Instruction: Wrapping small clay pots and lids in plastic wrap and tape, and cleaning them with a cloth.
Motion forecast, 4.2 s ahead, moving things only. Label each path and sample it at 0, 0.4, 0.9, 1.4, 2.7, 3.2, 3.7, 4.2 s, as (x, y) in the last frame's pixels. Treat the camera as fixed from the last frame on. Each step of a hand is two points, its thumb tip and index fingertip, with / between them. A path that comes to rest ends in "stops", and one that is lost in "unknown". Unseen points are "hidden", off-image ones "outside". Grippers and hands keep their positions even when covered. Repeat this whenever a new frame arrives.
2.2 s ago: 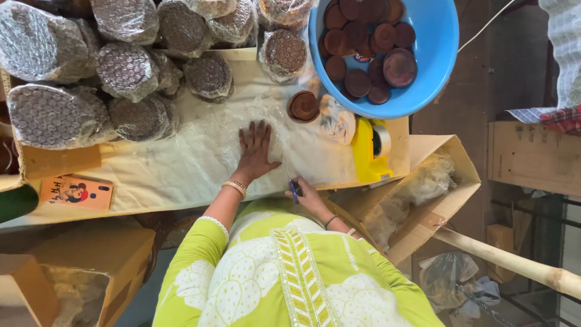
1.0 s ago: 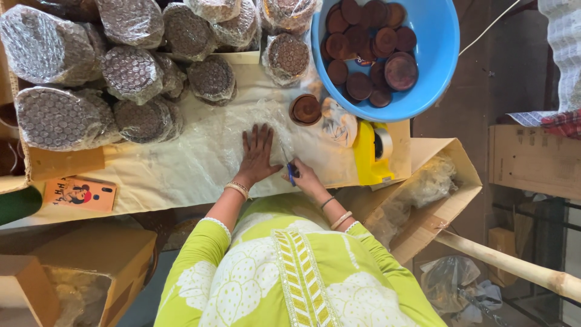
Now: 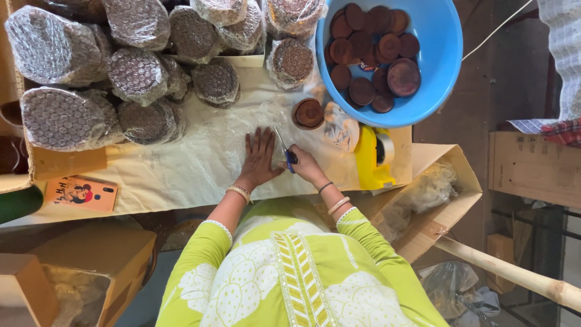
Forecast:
blue-handled scissors: (286, 153) (288, 156) (285, 147) (283, 141) (289, 143) (276, 125) (277, 124) (307, 159)
right hand: (280, 164)/(292, 155) (280, 167)/(293, 159) (279, 159)/(290, 149) (275, 151)/(288, 143) (281, 157)/(292, 144) (265, 138)/(282, 128) (266, 136)/(283, 127) (298, 173)/(313, 157)

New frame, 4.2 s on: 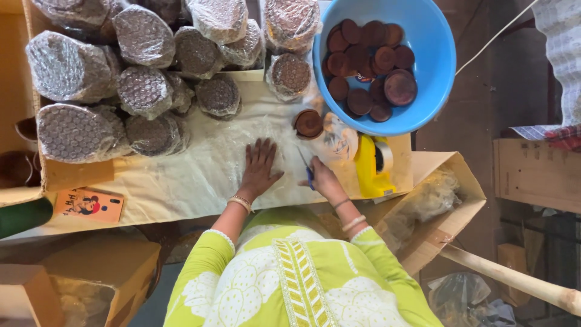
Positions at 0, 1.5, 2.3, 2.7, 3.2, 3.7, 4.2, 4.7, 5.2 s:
blue-handled scissors: (308, 169) (319, 163) stops
clear plastic wrap sheet: (251, 157) (245, 156) (248, 162) (248, 162) (248, 162) (239, 168) (233, 160) (233, 135) (245, 145)
whitish plastic wrap scrap: hidden (312, 152) (331, 180) (400, 202) hidden hidden hidden hidden hidden
left hand: (282, 173)/(273, 144) (297, 174)/(291, 150) (317, 177)/(316, 170) (319, 191)/(322, 187) (306, 162)/(309, 148) (228, 182)/(218, 169) (220, 177)/(221, 169) (259, 129)/(258, 124) (279, 175)/(258, 145)
right hand: (299, 183)/(313, 166) (312, 153)/(310, 143) (339, 179)/(339, 172) (399, 199)/(407, 195) (367, 237)/(367, 237) (355, 221)/(357, 219) (356, 218)/(357, 218) (382, 212)/(383, 215) (330, 183)/(333, 182)

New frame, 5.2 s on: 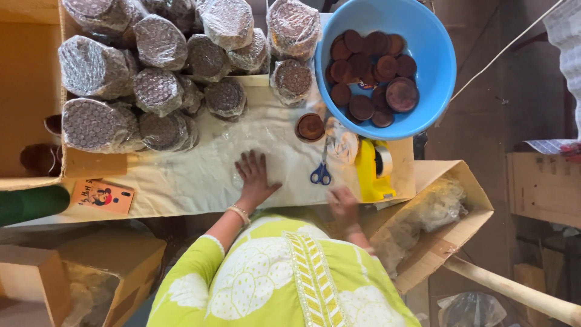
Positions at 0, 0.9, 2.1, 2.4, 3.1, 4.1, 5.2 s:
round brown clay lid: (310, 127) (308, 128) (300, 140) (299, 143) (305, 149) (274, 153) (278, 153)
clear plastic wrap sheet: (250, 154) (252, 158) (258, 158) (257, 159) (256, 158) (267, 150) (278, 150)
left hand: (280, 184)/(261, 154) (263, 186)/(258, 162) (281, 185)/(294, 158) (283, 184)/(296, 160) (283, 187)/(292, 164) (278, 207)/(286, 193) (265, 210)/(276, 188)
right hand: (329, 194)/(332, 193) (314, 127)/(325, 119) (296, 140)/(303, 128) (296, 142)/(305, 130) (301, 150)/(311, 140) (278, 163)/(270, 155) (303, 169)/(310, 150)

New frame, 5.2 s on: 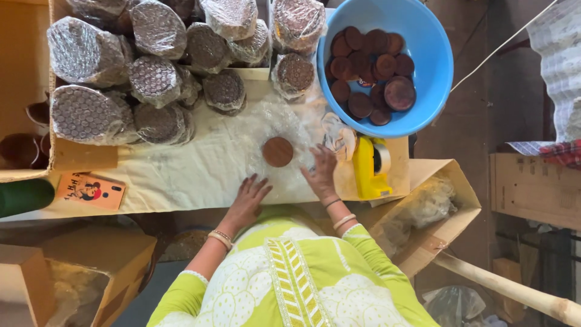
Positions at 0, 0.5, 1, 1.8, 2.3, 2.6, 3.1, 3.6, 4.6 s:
clear plastic wrap sheet: (273, 148) (270, 147) (266, 145) (263, 143) (275, 137) stops
left hand: (259, 208)/(270, 186) (270, 187)/(273, 171) (270, 183)/(274, 169) (243, 147)/(237, 145) (270, 151)/(274, 144) (271, 150)/(279, 145) (274, 155)/(277, 147) (272, 154)/(277, 148) (272, 157)/(274, 155)
right hand: (299, 167)/(306, 148) (301, 155)/(302, 151) (281, 148)/(277, 138) (275, 155)/(273, 147) (273, 152)/(280, 139) (277, 153)/(280, 136) (288, 181)/(280, 169) (282, 156)/(280, 150) (278, 152)/(277, 148)

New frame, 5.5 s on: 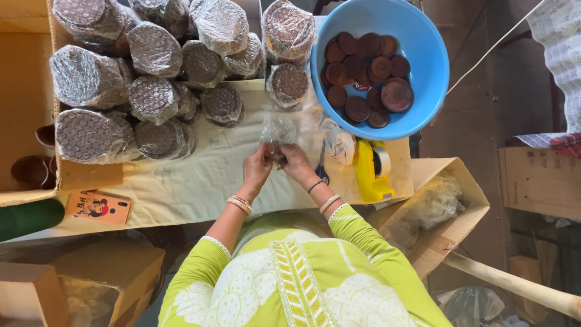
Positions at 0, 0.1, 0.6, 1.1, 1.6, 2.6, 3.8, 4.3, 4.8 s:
left hand: (271, 157)/(270, 148) (272, 157)/(270, 148) (270, 169)/(276, 161) (274, 167)/(273, 162) (274, 165)/(275, 158) (271, 166)/(274, 160) (278, 154)/(281, 146) (273, 172)/(279, 161) (265, 156)/(270, 149)
right hand: (280, 159)/(277, 154) (277, 158)/(280, 146) (279, 159)/(281, 147) (289, 137)/(297, 127) (287, 148)/(285, 142) (276, 164)/(277, 152) (277, 160)/(277, 154) (281, 159)/(278, 149) (282, 161)/(282, 149)

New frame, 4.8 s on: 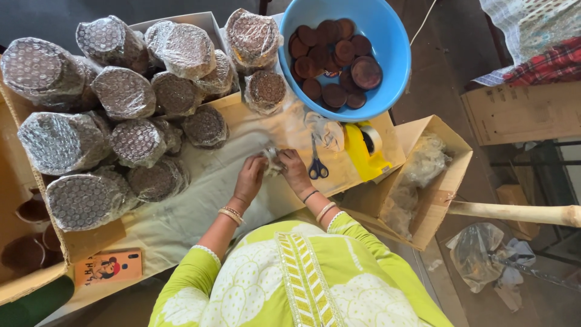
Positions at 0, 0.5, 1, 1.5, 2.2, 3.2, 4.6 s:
blue-handled scissors: (316, 162) (316, 162) (316, 162) (316, 162) (316, 162) (314, 160) (303, 187)
left hand: (261, 167)/(265, 160) (269, 173)/(272, 169) (270, 172)/(272, 165) (270, 171)/(271, 165) (272, 178)/(275, 165) (285, 176)/(279, 168) (281, 176)/(281, 166)
right hand: (279, 168)/(276, 156) (279, 170)/(278, 155) (282, 168)/(277, 162) (277, 177)/(274, 158) (280, 175)/(277, 162) (310, 170)/(315, 162) (294, 203)/(304, 184)

